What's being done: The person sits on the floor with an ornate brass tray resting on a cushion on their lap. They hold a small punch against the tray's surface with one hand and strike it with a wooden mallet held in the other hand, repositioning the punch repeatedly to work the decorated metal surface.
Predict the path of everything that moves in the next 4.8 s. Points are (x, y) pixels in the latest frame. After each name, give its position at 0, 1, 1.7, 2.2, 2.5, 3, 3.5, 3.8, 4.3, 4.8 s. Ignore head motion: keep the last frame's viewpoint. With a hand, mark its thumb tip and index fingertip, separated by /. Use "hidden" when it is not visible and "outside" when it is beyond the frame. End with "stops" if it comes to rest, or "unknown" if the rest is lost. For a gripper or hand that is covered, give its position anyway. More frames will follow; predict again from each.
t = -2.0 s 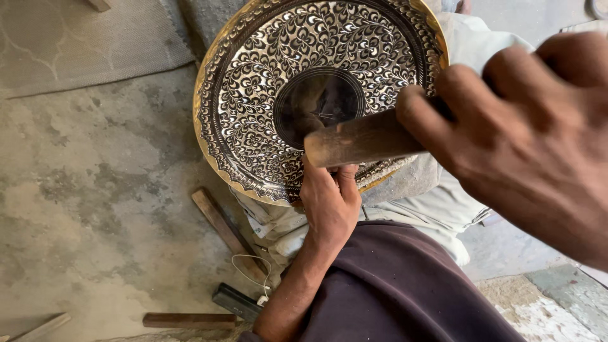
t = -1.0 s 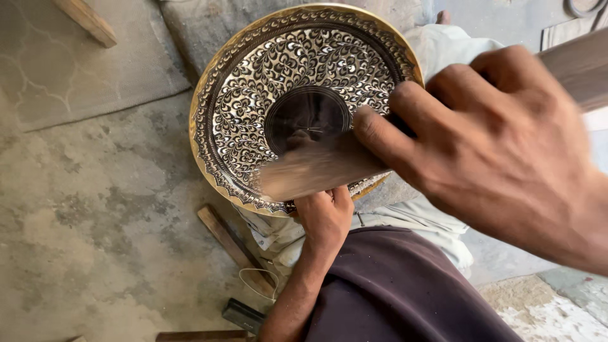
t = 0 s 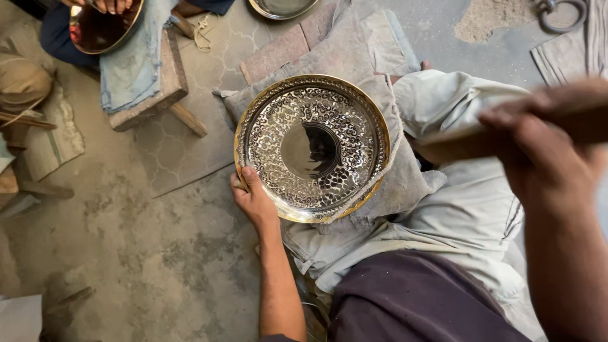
wooden mallet: (532, 123) (443, 135) (343, 88) (335, 137) (376, 71) (408, 127) (483, 143) (467, 93) (255, 102) (224, 72)
small metal punch: hidden hidden hidden (243, 193) (244, 195) (245, 188) (246, 180) (252, 143) (254, 145) hidden
left hand: (245, 165)/(252, 169) (238, 187)/(235, 174) (239, 183)/(237, 167) (245, 185)/(244, 170) (247, 185)/(246, 172) (241, 194)/(239, 192) (249, 177)/(240, 179) (261, 133)/(249, 139) (261, 134)/(255, 139) (272, 133)/(258, 132)
right hand: (513, 132)/(516, 124) (376, 164)/(376, 148) (290, 110)/(302, 95) (307, 142)/(306, 127) (338, 100)/(341, 92) (371, 166)/(373, 147) (463, 142)/(467, 146) (443, 138)/(462, 109) (267, 91)/(209, 67) (208, 99)/(197, 86)

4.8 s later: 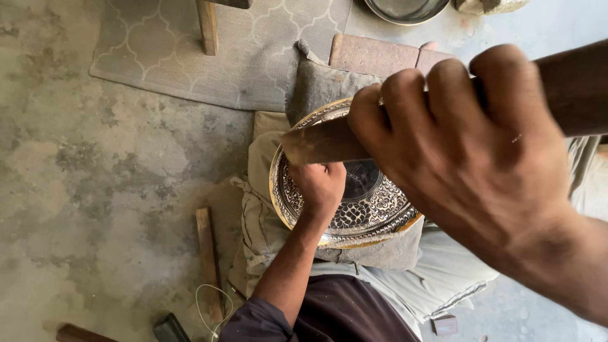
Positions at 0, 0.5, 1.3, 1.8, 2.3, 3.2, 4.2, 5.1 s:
wooden mallet: (456, 109) (431, 123) (456, 109) (453, 111) (455, 118) (452, 102) (492, 248) (483, 215)
small metal punch: hidden hidden hidden hidden hidden hidden (256, 212) (346, 208)
left hand: (335, 139)/(325, 129) (336, 142)/(330, 138) (335, 137)/(329, 133) (338, 137)/(328, 124) (341, 129)/(333, 128) (345, 125)/(336, 123) (275, 215)/(255, 203) (359, 220)/(347, 200)
right hand: (384, 106)/(397, 88) (436, 119)/(425, 66) (416, 105)/(409, 72) (417, 111)/(424, 75) (485, 129)/(451, 75) (465, 113)/(453, 80) (466, 256)/(482, 254) (480, 244)/(503, 205)

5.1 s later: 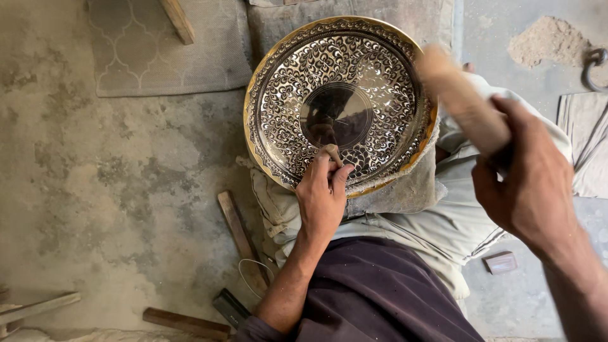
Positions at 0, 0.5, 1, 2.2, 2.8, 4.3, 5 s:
wooden mallet: (480, 123) (448, 109) (426, 114) (440, 129) (431, 133) (417, 122) (462, 142)
small metal punch: (334, 156) (330, 155) (332, 155) (339, 154) (341, 151) (329, 160) (347, 147)
left hand: (351, 165)/(334, 148) (349, 161)/(332, 151) (350, 162)/(333, 158) (350, 164)/(337, 144) (349, 162)/(338, 142) (342, 162)/(328, 163) (357, 161)/(351, 139)
right hand: (483, 158)/(500, 105) (446, 123)/(413, 79) (434, 128)/(403, 86) (456, 138)/(423, 96) (458, 140)/(424, 107) (416, 132)/(376, 97) (490, 161)/(469, 109)

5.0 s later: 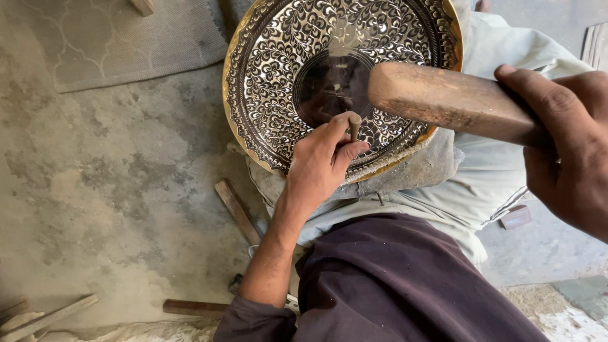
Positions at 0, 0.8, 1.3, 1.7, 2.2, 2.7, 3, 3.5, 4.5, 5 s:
wooden mallet: (499, 112) (486, 118) (481, 121) (482, 128) (495, 118) (497, 116) (485, 79) (478, 98) (486, 71) (488, 107)
small metal punch: (354, 128) (364, 127) (366, 128) (366, 130) (369, 129) (337, 130) (333, 130) (346, 130) (351, 128) (353, 131)
left hand: (367, 143)/(358, 117) (371, 146)/(366, 115) (371, 146)/(368, 116) (372, 146)/(371, 116) (372, 145)/(371, 117) (359, 137)/(345, 126) (352, 137)/(336, 129) (359, 140)/(343, 128) (363, 141)/(351, 123) (363, 142)/(356, 117)
right hand: (533, 132)/(512, 70) (504, 136)/(493, 81) (496, 143)/(497, 85) (507, 147)/(494, 88) (512, 148)/(493, 95) (518, 131)/(501, 80) (501, 94)/(464, 36) (510, 104)/(463, 65) (488, 110)/(472, 65) (488, 121)/(471, 75)

